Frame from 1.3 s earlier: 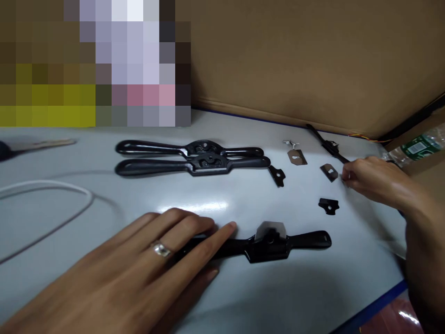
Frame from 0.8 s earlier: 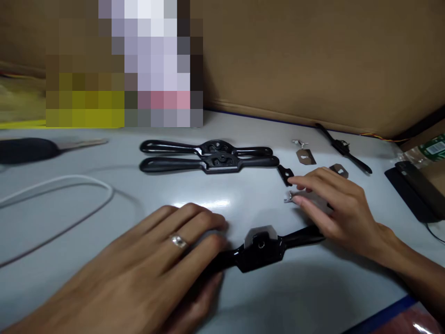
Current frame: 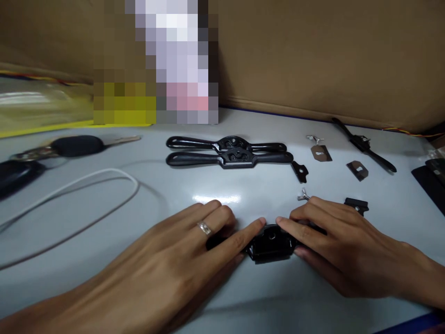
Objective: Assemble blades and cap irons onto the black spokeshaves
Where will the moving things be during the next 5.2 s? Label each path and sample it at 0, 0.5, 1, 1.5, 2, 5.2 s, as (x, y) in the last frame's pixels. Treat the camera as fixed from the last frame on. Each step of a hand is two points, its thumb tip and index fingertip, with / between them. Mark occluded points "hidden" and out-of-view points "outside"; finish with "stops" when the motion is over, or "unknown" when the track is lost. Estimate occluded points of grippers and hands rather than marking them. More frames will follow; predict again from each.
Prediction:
black spokeshave: (270, 248) (270, 248) (267, 247) (272, 246) (271, 246) (282, 264)
silver wing screw: (303, 196) (303, 196) (303, 196) (303, 196) (305, 194) (279, 252)
left hand: (225, 239)/(268, 217) (228, 243)/(260, 221) (220, 242)/(263, 218) (218, 242)/(262, 219) (223, 242)/(263, 218) (246, 278)/(254, 281)
right hand: (300, 234)/(271, 223) (280, 245)/(267, 215) (283, 243)/(262, 225) (309, 204)/(290, 201) (307, 193)/(301, 203) (289, 235)/(299, 273)

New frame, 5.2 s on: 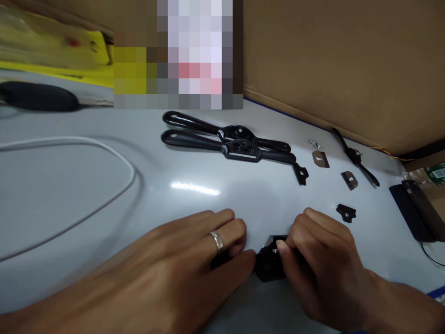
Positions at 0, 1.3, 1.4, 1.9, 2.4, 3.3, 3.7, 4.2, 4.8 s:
black spokeshave: (271, 263) (274, 264) (270, 254) (271, 243) (266, 245) (260, 221) (259, 225) (263, 234) (263, 235)
silver wing screw: (275, 250) (280, 257) (276, 248) (276, 248) (276, 248) (262, 212) (260, 216) (263, 225) (262, 226)
steel blade: (267, 225) (267, 225) (267, 225) (273, 224) (266, 227) (260, 205) (259, 207) (262, 215) (263, 215)
black cap iron: (270, 257) (270, 257) (270, 257) (270, 257) (270, 257) (261, 215) (260, 220) (264, 228) (263, 230)
left hand: (234, 276)/(240, 279) (222, 259)/(245, 248) (228, 251)/(257, 222) (223, 242)/(265, 221) (213, 243)/(251, 229) (201, 214)/(244, 214) (199, 226)/(246, 218) (213, 227)/(261, 212) (214, 230)/(261, 211)
right hand: (287, 234)/(294, 272) (294, 242)/(306, 275) (300, 222)/(287, 233) (296, 235)/(277, 230) (298, 251)/(279, 255) (301, 224)/(266, 213) (302, 225)/(267, 212) (293, 233)/(263, 228) (299, 227)/(268, 228)

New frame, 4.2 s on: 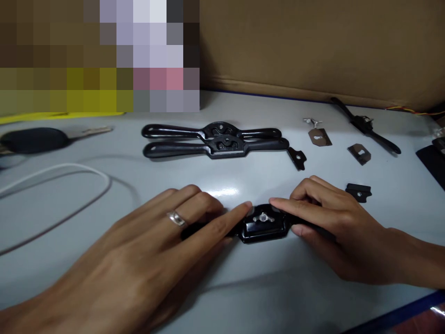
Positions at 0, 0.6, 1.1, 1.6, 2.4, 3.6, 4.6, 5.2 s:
left hand: (213, 227)/(257, 205) (212, 230)/(256, 205) (215, 231)/(260, 204) (216, 232)/(253, 215) (210, 233)/(251, 217) (211, 234)/(254, 217) (207, 234)/(248, 219) (215, 233)/(251, 217)
right hand: (296, 222)/(263, 221) (303, 215)/(269, 220) (301, 216)/(262, 213) (302, 212)/(273, 212) (302, 234)/(273, 243) (301, 228)/(277, 241) (289, 244)/(256, 240) (292, 234)/(258, 209)

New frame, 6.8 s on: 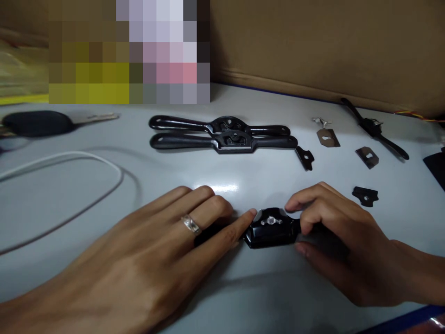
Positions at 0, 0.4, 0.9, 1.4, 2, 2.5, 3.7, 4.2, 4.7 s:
black spokeshave: (271, 232) (271, 232) (270, 233) (270, 233) (270, 234) (271, 234) (277, 271) (279, 279) (279, 246)
silver wing screw: (271, 221) (271, 221) (272, 221) (272, 221) (272, 222) (271, 223) (283, 259) (285, 265) (277, 232)
steel blade: (270, 212) (270, 212) (270, 212) (270, 212) (270, 212) (270, 212) hidden hidden (276, 223)
black cap iron: (271, 225) (271, 225) (271, 225) (271, 225) (271, 225) (271, 225) (279, 264) (281, 270) (277, 237)
left hand: (218, 226)/(256, 217) (218, 287)/(229, 252) (217, 228)/(257, 219) (220, 234)/(257, 223) (221, 233)/(257, 220) (215, 230)/(261, 209) unknown
right hand: (299, 236)/(290, 245) (299, 240)/(267, 220) (298, 238)/(273, 231) (293, 246)/(266, 228) (294, 238)/(276, 221) (305, 230)/(261, 216) (294, 250)/(290, 263) (286, 259)/(294, 292) (303, 215)/(310, 229)

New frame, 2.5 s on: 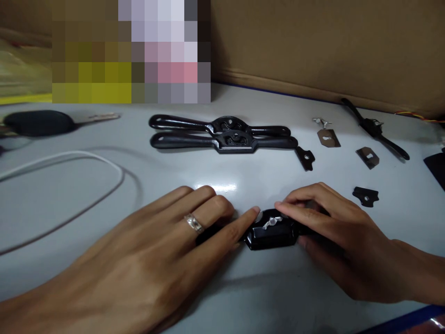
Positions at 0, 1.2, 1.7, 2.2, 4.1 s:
silver wing screw: (272, 223) (283, 259) (286, 265) (278, 232) hidden
steel blade: (270, 212) hidden hidden (276, 223) hidden
black cap iron: (272, 227) (280, 264) (282, 270) (278, 237) hidden
right hand: (306, 230)/(261, 216) (295, 250)/(290, 263) (286, 259)/(295, 292) (304, 215)/(311, 229) (350, 148)/(357, 143)

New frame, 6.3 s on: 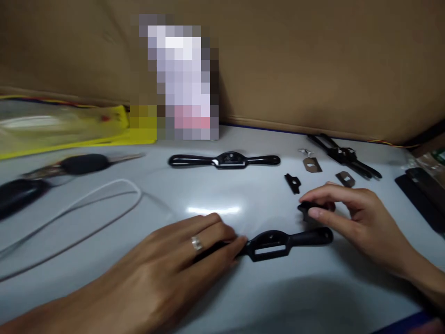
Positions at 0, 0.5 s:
black spokeshave: (269, 246) (277, 256)
black cap iron: (307, 210) (298, 236)
left hand: (220, 254)/(249, 247) (206, 260)/(253, 254)
right hand: (306, 208)/(295, 206) (292, 238)/(278, 235)

